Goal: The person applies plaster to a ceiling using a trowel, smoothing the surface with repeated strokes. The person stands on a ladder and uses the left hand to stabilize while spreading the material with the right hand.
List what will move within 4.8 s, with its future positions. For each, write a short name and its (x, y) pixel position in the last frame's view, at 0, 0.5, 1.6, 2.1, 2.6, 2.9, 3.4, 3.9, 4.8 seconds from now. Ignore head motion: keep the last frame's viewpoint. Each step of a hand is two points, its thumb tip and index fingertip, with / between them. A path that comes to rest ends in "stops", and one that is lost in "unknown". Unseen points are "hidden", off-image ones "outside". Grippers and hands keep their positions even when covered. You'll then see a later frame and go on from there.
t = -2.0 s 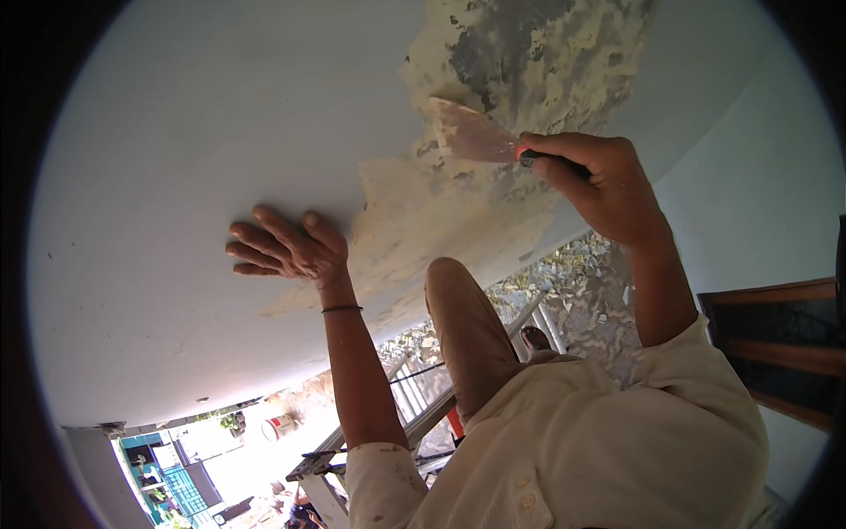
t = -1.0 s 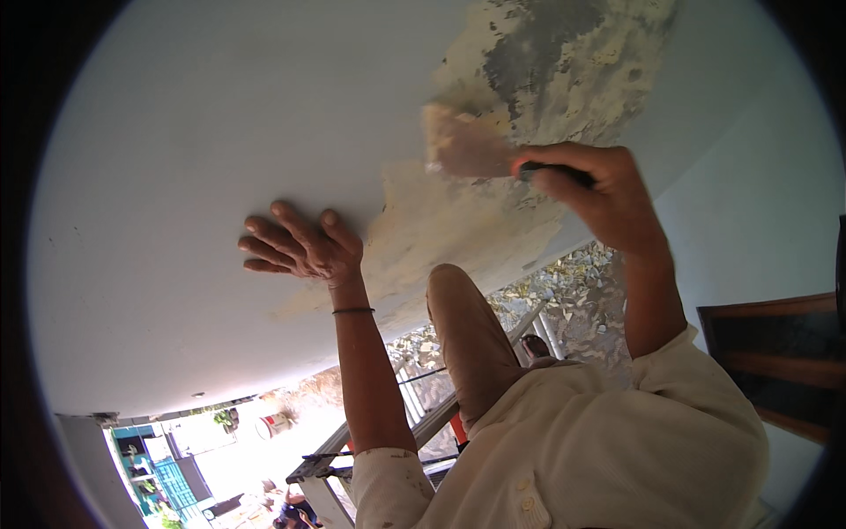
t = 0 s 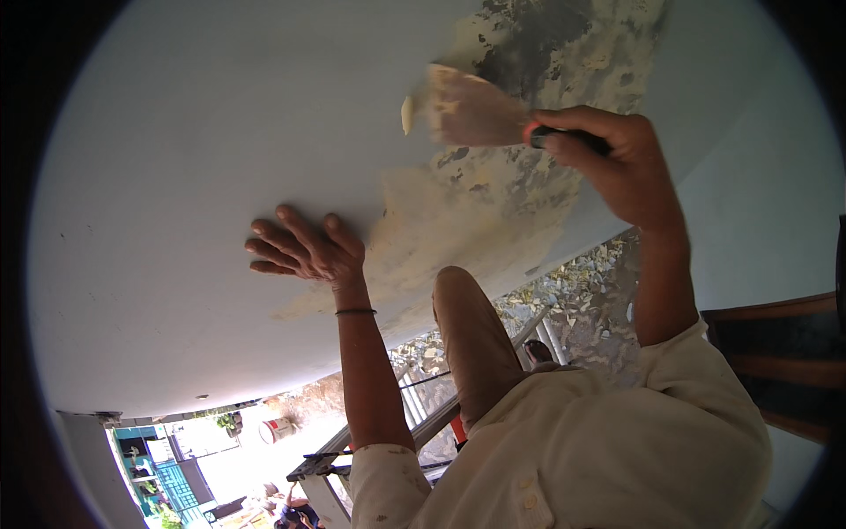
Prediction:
metal scraper with black and orange handle: (502, 122) (503, 153) (483, 120) (467, 136) (513, 131) (507, 130) (471, 155) (462, 202) (567, 295)
right hand: (535, 143)/(519, 119) (545, 176)/(531, 152) (539, 120)/(524, 103) (517, 131)/(504, 123) (559, 134)/(540, 114) (557, 137)/(539, 119) (524, 156)/(507, 141) (500, 203)/(486, 190) (581, 312)/(587, 306)

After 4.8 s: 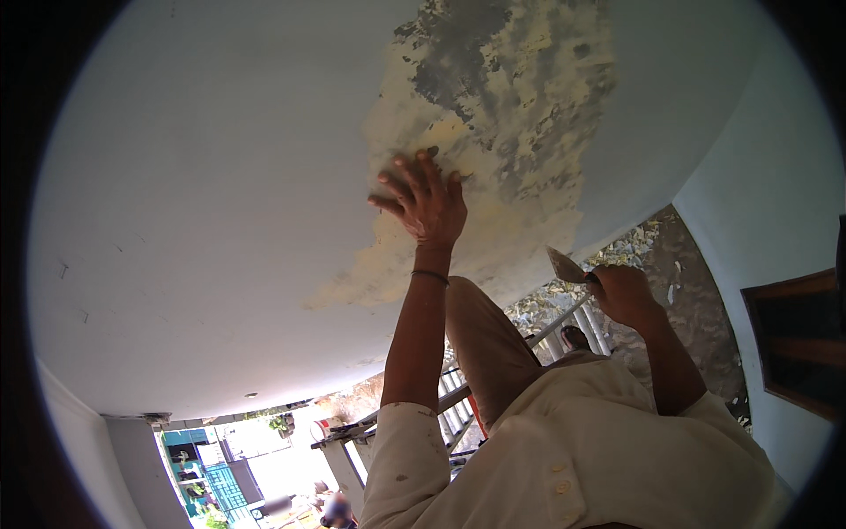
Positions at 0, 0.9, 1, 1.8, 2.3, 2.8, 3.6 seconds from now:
metal scraper with black and orange handle: (575, 272) (541, 197) (516, 142) (483, 93) (468, 163) (508, 220) (553, 217)
left hand: (457, 174)/(412, 153) (464, 307)/(458, 300) (420, 345)/(411, 338) (400, 262)/(335, 242) (406, 260)/(353, 227) (432, 223)/(400, 186) (347, 145)/(339, 103)
right hand: (591, 288)/(597, 282) (576, 217)/(570, 199) (560, 157)/(554, 140) (519, 92)/(529, 85) (497, 153)/(502, 147) (533, 218)/(540, 213) (579, 245)/(578, 245)

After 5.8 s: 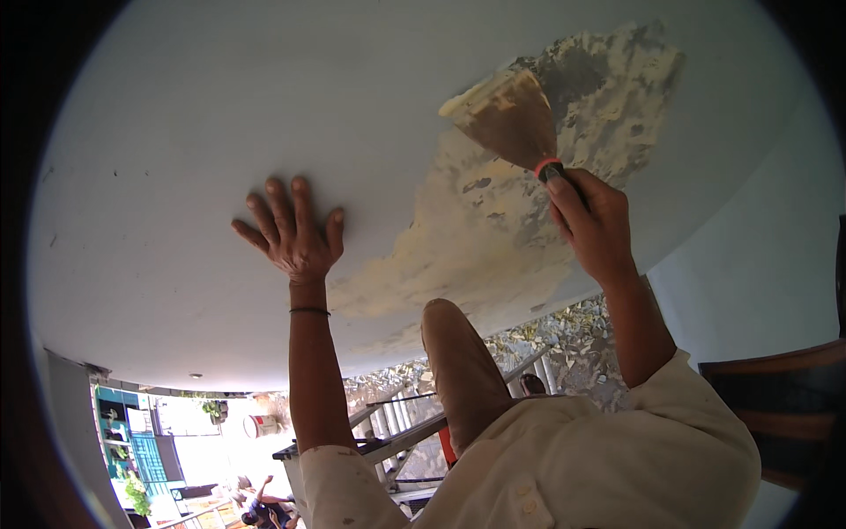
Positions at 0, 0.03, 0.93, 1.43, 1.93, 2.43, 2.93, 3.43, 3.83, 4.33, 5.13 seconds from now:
metal scraper with black and orange handle: (527, 143) (532, 145) (524, 122) (516, 76) (525, 146) (504, 143) (516, 146) (509, 139) (480, 44) (532, 126) (543, 139)
right hand: (553, 179)/(550, 201) (557, 181)/(554, 205) (542, 160)/(527, 176) (533, 123)/(510, 141) (550, 183)/(549, 201) (531, 185)/(531, 204) (546, 176)/(540, 193) (528, 175)/(515, 189) (506, 84)/(489, 117) (550, 162)/(532, 184) (563, 172)/(542, 195)

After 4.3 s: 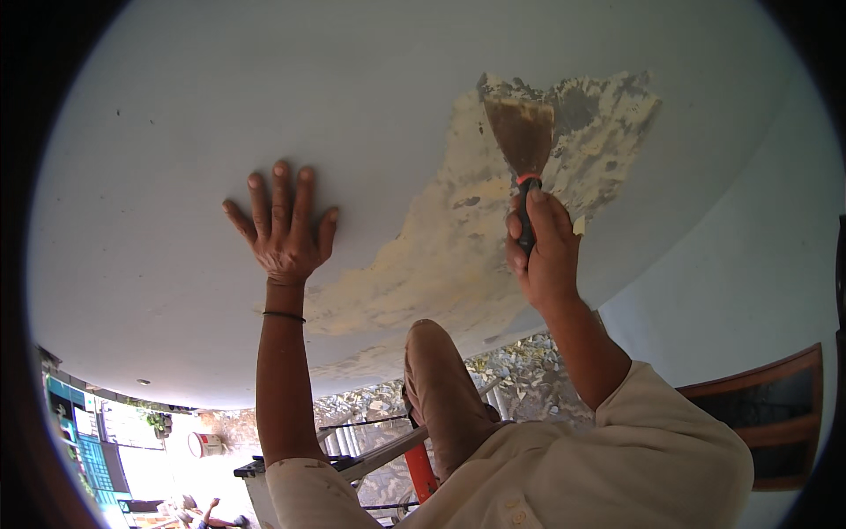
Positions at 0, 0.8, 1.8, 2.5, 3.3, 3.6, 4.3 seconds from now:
metal scraper with black and orange handle: (525, 156) (533, 168) (558, 61) (521, 170) (520, 219) (518, 210) (499, 199)
right hand: (538, 189)/(519, 208) (548, 198)/(527, 218) (565, 101)/(538, 114) (533, 195)/(517, 217) (533, 243)/(533, 256) (531, 234)/(530, 247) (516, 233)/(517, 242)

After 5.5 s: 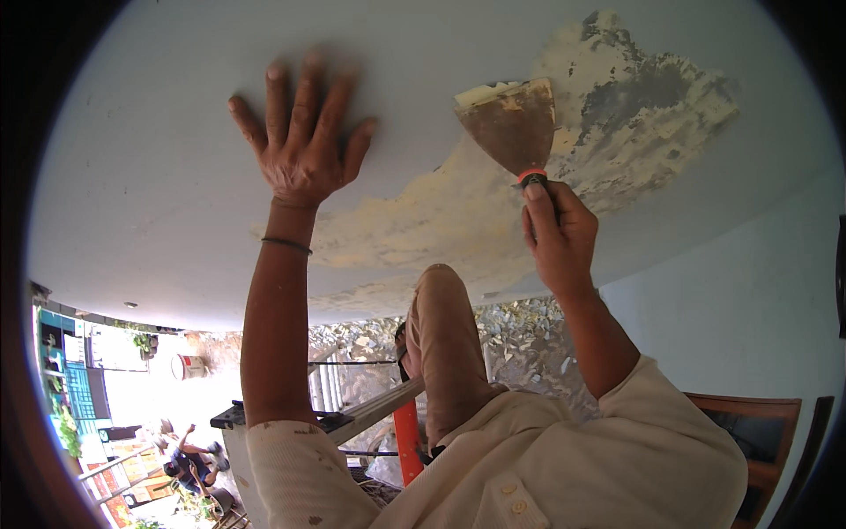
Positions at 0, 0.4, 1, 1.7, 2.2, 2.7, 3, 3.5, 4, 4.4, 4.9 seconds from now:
metal scraper with black and orange handle: (521, 149) (525, 142) (533, 159) (524, 83) (527, 189) (522, 160) (523, 154) (519, 155) (512, 146) (506, 148) (530, 142)
right hand: (532, 193)/(524, 211) (539, 183)/(526, 203) (541, 191)/(523, 207) (539, 129)/(515, 154) (537, 224)/(530, 235) (548, 190)/(547, 180) (553, 182)/(553, 174) (553, 184)/(559, 184) (546, 172)/(554, 175) (543, 173)/(550, 176) (564, 170)/(568, 172)

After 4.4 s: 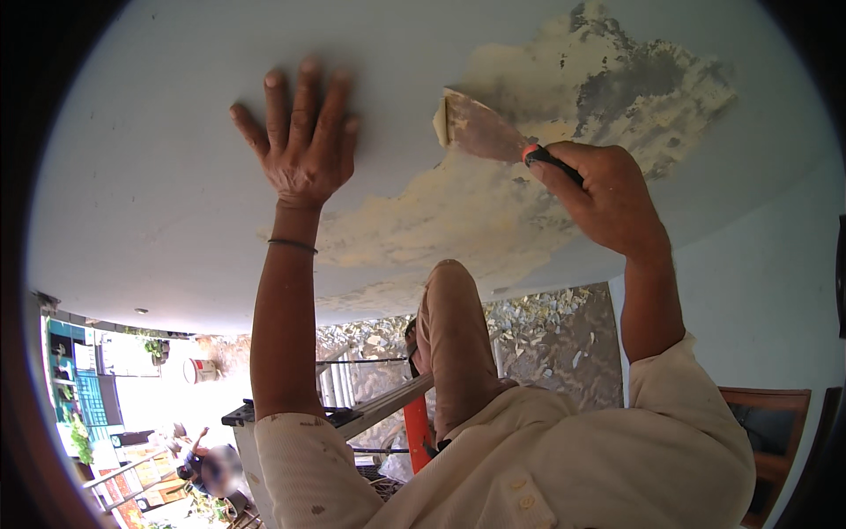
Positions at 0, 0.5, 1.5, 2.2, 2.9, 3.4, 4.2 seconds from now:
metal scraper with black and orange handle: (504, 142) (528, 135) (517, 159) (492, 154) (495, 146) (495, 139) (511, 116)
left hand: (353, 112)/(342, 71) (350, 111)/(344, 76) (358, 114)/(349, 71) (362, 113)/(343, 59) (363, 114)/(350, 69) (363, 114)/(350, 69) (349, 120)/(309, 63)
right hand: (541, 165)/(549, 168) (562, 161)/(567, 162) (551, 185)/(550, 173) (534, 176)/(531, 162) (544, 169)/(542, 151) (539, 163)/(536, 143) (552, 142)/(551, 127)

